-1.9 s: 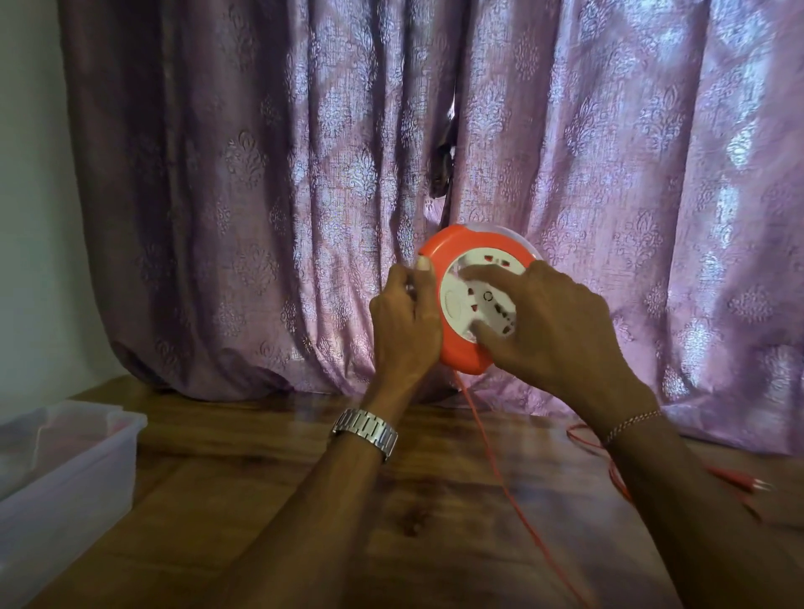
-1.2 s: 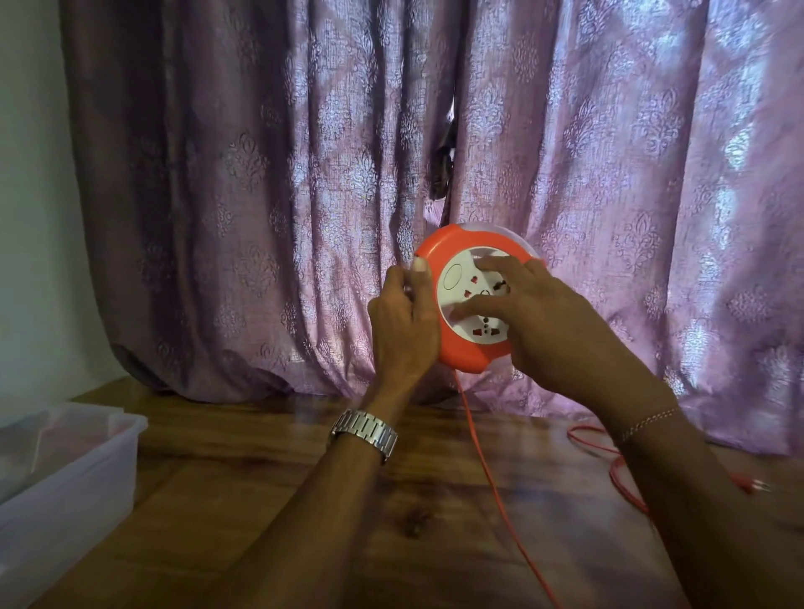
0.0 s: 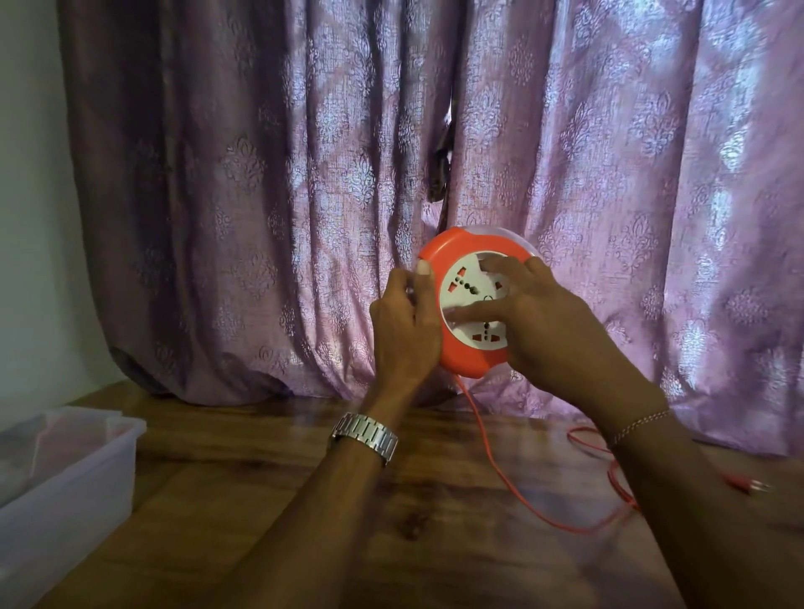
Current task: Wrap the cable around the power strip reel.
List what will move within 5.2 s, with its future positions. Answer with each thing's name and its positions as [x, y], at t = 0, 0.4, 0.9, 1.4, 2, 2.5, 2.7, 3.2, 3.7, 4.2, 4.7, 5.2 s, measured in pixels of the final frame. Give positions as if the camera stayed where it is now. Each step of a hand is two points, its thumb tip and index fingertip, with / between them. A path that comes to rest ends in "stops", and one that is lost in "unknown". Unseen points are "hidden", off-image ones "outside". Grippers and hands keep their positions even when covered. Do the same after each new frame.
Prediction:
right hand: [497, 342]/[449, 318] [458, 305]/[499, 267] [501, 326]/[456, 305] [472, 329]/[467, 269] [508, 340]/[452, 310] [461, 323]/[470, 260] [453, 320]/[484, 263] [491, 314]/[472, 279] [465, 320]/[467, 260] [492, 307]/[471, 291] [476, 326]/[463, 273] [475, 304]/[481, 277]

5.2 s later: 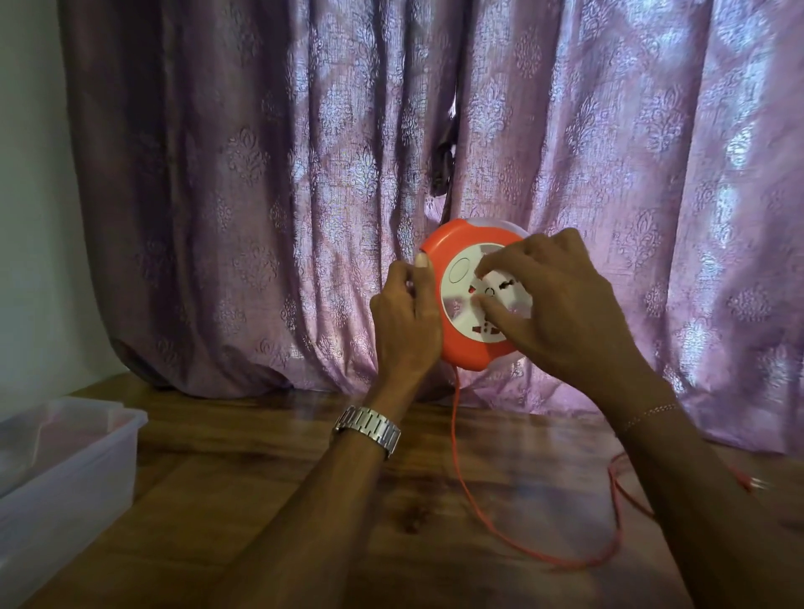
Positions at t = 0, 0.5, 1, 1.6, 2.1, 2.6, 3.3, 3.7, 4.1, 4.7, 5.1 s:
right hand: [478, 298]/[484, 271] [501, 330]/[453, 297] [455, 309]/[490, 258] [502, 338]/[455, 312] [464, 292]/[505, 262] [507, 338]/[450, 295] [463, 293]/[496, 249] [507, 340]/[454, 305] [494, 328]/[463, 282] [455, 304]/[489, 257] [512, 326]/[463, 313]

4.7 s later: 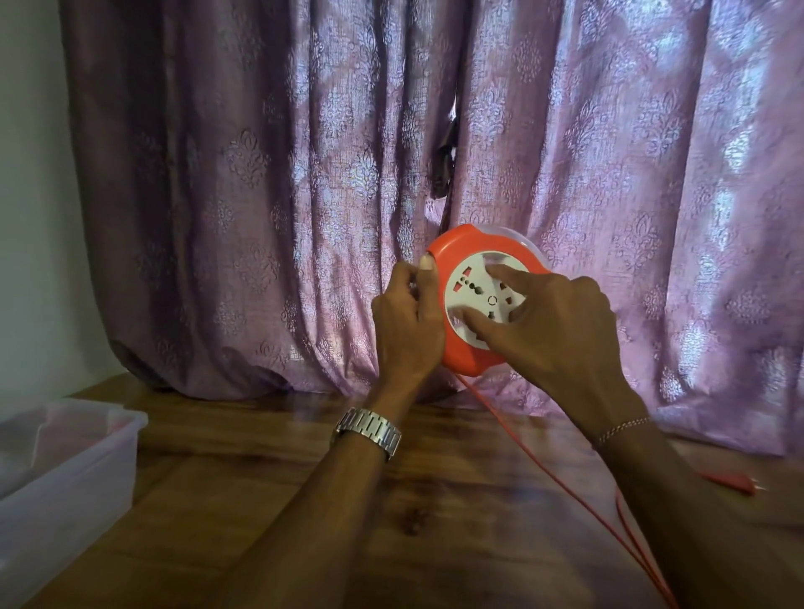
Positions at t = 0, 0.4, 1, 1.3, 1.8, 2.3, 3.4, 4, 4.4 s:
right hand: [455, 306]/[490, 259] [512, 328]/[464, 315] [475, 318]/[467, 268] [463, 309]/[487, 260] [503, 334]/[458, 318] [463, 322]/[488, 264] [491, 329]/[461, 282] [500, 312]/[476, 292] [497, 341]/[455, 309]

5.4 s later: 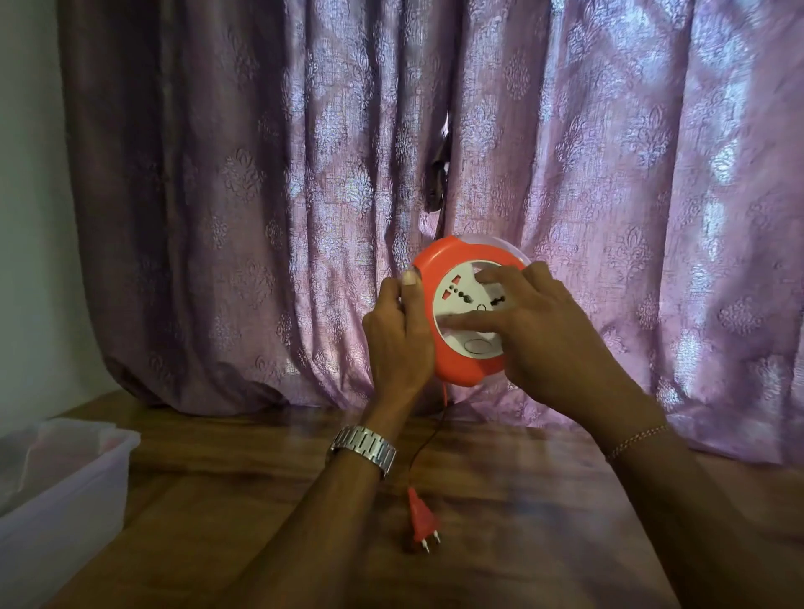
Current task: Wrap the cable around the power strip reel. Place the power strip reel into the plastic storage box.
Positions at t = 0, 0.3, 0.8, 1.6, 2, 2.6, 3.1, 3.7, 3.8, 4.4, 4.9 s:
orange and white power strip reel: [474, 309] [478, 313] [470, 309] [480, 319] [477, 319] [487, 305] [449, 336] [273, 367] [239, 377] [277, 366] [484, 360]
clear plastic storage box: [57, 506] [57, 506] [57, 506] [57, 506] [57, 506] [57, 506] [57, 506] [57, 506] outside [98, 540] [373, 540]
left hand: [405, 272]/[420, 302] [411, 274]/[423, 306] [402, 272]/[415, 303] [418, 274]/[425, 309] [409, 277]/[425, 305] [397, 271]/[421, 284] [348, 298]/[376, 324] [119, 409]/[92, 421] [100, 447]/[52, 447] [205, 500]/[174, 497] [442, 548]/[384, 549]
right hand: [500, 354]/[447, 323] [486, 342]/[455, 293] [465, 318]/[474, 279] [497, 349]/[456, 303] [480, 348]/[456, 294] [512, 307]/[519, 305] [444, 338]/[464, 317] [263, 364]/[295, 344] [222, 374]/[257, 352] [276, 351]/[293, 345] [505, 333]/[485, 333]

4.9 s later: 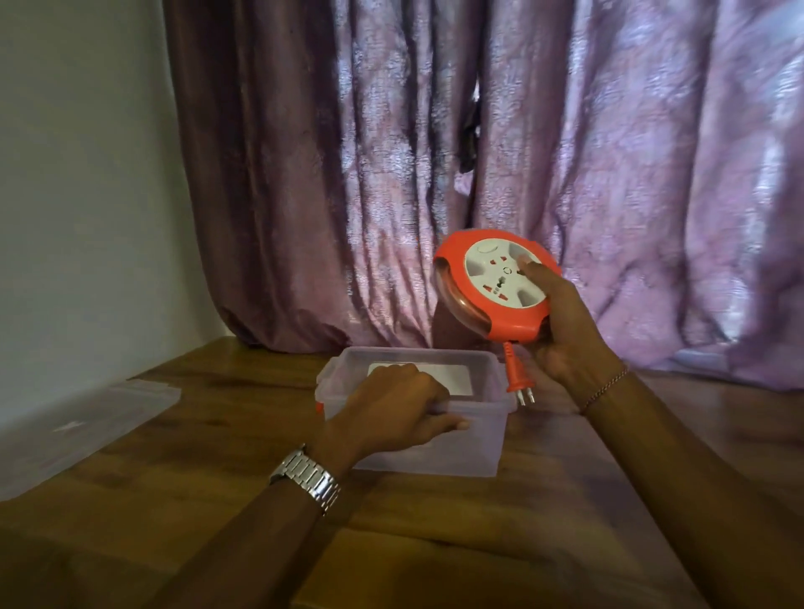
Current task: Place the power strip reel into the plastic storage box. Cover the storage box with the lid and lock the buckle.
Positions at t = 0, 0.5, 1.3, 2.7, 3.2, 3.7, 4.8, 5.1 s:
orange and white power strip reel: [499, 284] [510, 299] [459, 399] [450, 404] stops
clear plastic storage box: [421, 412] [474, 418] [472, 421] [465, 413] stops
clear plastic box lid: [75, 429] [75, 429] [75, 429] [75, 429] [62, 435] [89, 380] [462, 338] [473, 364]
left hand: [468, 414]/[429, 418] [496, 418]/[469, 405] [458, 422]/[409, 417] [85, 427]/[42, 415] outside outside [382, 336]/[394, 326] [393, 358]/[406, 349]
right hand: [515, 263]/[504, 267] [532, 276]/[526, 282] [468, 390]/[462, 391] [182, 370]/[178, 380] [126, 389]/[133, 380] [209, 299]/[169, 328] [533, 321]/[530, 327] [547, 349]/[540, 358]

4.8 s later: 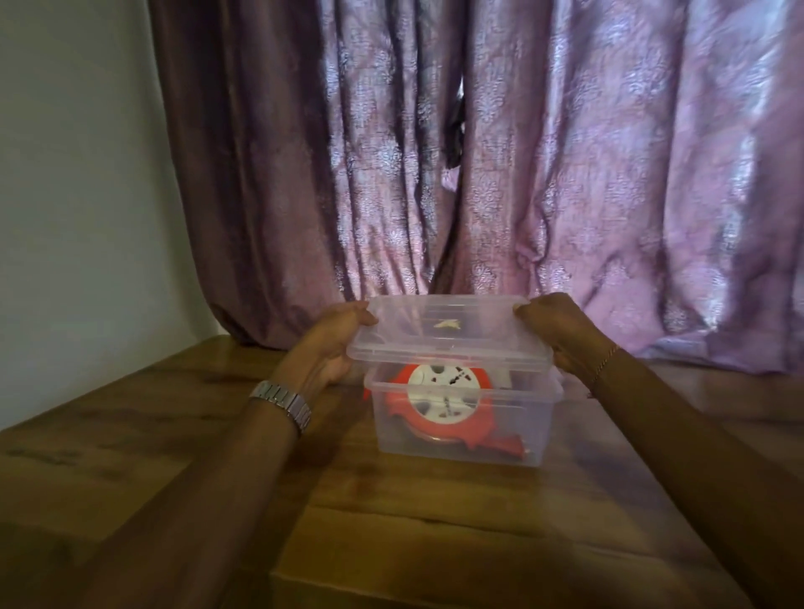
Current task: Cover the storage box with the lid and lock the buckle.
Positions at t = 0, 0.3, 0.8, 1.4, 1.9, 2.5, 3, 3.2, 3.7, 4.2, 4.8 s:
clear plastic storage box: [462, 409] [462, 409] [462, 409] [462, 409] [462, 409] [462, 409] [459, 409] [459, 409] [367, 399] [191, 409] [67, 423]
clear plastic box lid: [450, 329] [460, 355] [461, 366] [461, 366] [456, 366] [459, 365] [460, 365] [460, 365] [360, 357] [176, 366] [47, 377]
left hand: [372, 329]/[384, 319] [383, 350]/[396, 341] [385, 361]/[395, 352] [386, 361]/[396, 351] [386, 358]/[393, 351] [382, 353]/[365, 363] [384, 344]/[365, 358] [388, 344]/[366, 363] [274, 352]/[258, 379] [58, 384]/[46, 413] outside
right hand: [517, 311]/[514, 317] [531, 338]/[524, 347] [530, 350]/[529, 365] [520, 353]/[519, 376] [517, 350]/[565, 370] [515, 350]/[570, 374] [514, 348]/[563, 372] [525, 351]/[560, 363] [426, 344]/[425, 351] [239, 337]/[245, 333] [120, 341]/[137, 340]

